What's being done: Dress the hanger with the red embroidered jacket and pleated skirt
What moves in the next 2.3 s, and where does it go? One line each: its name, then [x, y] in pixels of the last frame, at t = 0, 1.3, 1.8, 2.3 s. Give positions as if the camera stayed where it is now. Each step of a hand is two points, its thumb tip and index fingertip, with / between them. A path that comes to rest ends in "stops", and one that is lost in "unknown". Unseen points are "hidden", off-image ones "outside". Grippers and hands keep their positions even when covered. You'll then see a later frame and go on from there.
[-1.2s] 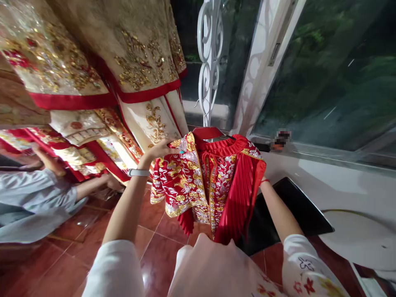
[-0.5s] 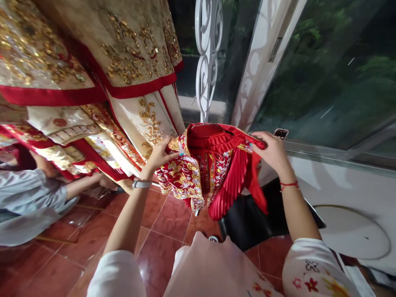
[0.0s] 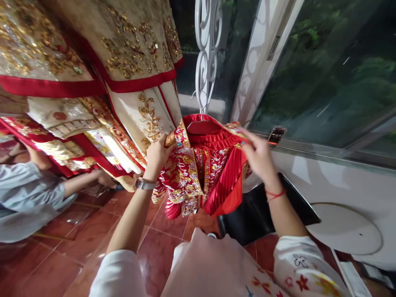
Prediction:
red embroidered jacket: [189, 169] [192, 157] [196, 158] [197, 155]
left hand: [177, 143]/[170, 138] [174, 156]/[162, 145] [185, 173]/[174, 168] [190, 177]/[187, 173]
right hand: [240, 145]/[235, 131] [238, 145]/[243, 136] [214, 170]/[220, 171] [211, 170]/[211, 172]

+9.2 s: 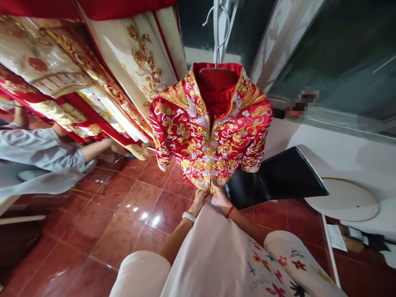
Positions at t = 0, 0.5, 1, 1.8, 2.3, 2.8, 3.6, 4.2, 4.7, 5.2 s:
left hand: [209, 186]/[209, 186] [212, 187]/[212, 187] [211, 187]/[212, 188] [212, 189]/[212, 191] [211, 188]/[211, 190] [209, 182]/[197, 171] [210, 159]/[203, 148] [212, 157]/[206, 145] [155, 98]/[157, 105] unknown

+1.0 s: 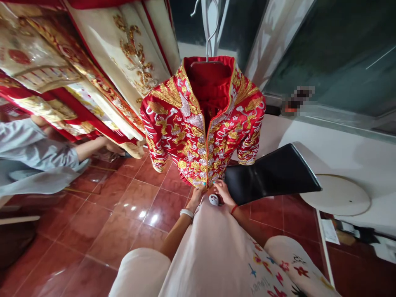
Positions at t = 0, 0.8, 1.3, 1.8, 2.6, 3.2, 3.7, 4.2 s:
left hand: [207, 184]/[208, 185] [207, 187]/[208, 188] [206, 185]/[207, 188] [205, 180]/[192, 169] [205, 156]/[198, 146] [207, 155]/[201, 143] [146, 93]/[149, 101] unknown

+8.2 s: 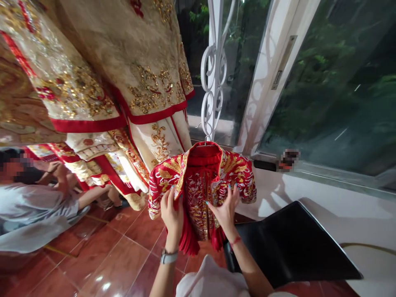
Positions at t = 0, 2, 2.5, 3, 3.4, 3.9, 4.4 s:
red embroidered jacket: [202, 181] [314, 244] [313, 261] stops
red pleated skirt: [201, 206] [210, 196] [211, 197] [213, 199] [202, 201] [207, 196] [206, 196]
left hand: [176, 197]/[171, 187] [202, 241]/[204, 241] [208, 251]/[213, 256] [200, 190]/[202, 179] [205, 196]/[208, 185] [203, 190]/[209, 188] [203, 190]/[207, 189]
right hand: [215, 199]/[229, 187] [312, 221]/[310, 215] [207, 187]/[204, 184] [230, 248]/[225, 248] [213, 182]/[213, 184] [258, 202]/[260, 203] [263, 213]/[259, 212]

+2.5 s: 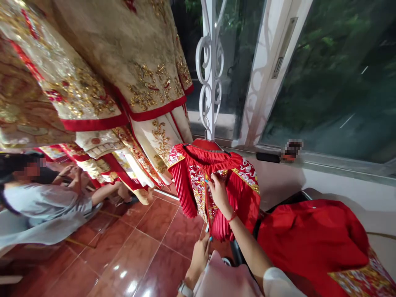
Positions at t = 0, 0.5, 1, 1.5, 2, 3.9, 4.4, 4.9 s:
red pleated skirt: [213, 190] [215, 191] [205, 193] [209, 189] [208, 189] [207, 193] [205, 224] [213, 242]
left hand: [212, 239]/[217, 244] [202, 182]/[203, 172] [207, 188]/[210, 178] [205, 183]/[211, 181] [205, 183]/[209, 182] [155, 173]/[163, 162] [168, 199]/[174, 192] [181, 245]/[192, 234]
right hand: [209, 179]/[206, 177] [233, 237]/[229, 237] [214, 175]/[214, 177] [259, 192]/[261, 193] [264, 202]/[261, 202] unknown

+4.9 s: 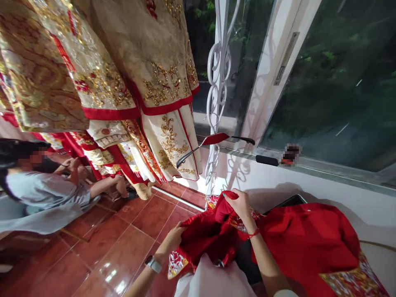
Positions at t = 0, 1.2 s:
red pleated skirt: [210, 235] [204, 190]
left hand: [179, 238]/[190, 228] [156, 171]/[163, 158]
right hand: [225, 194]/[231, 200] [233, 148]/[238, 137]

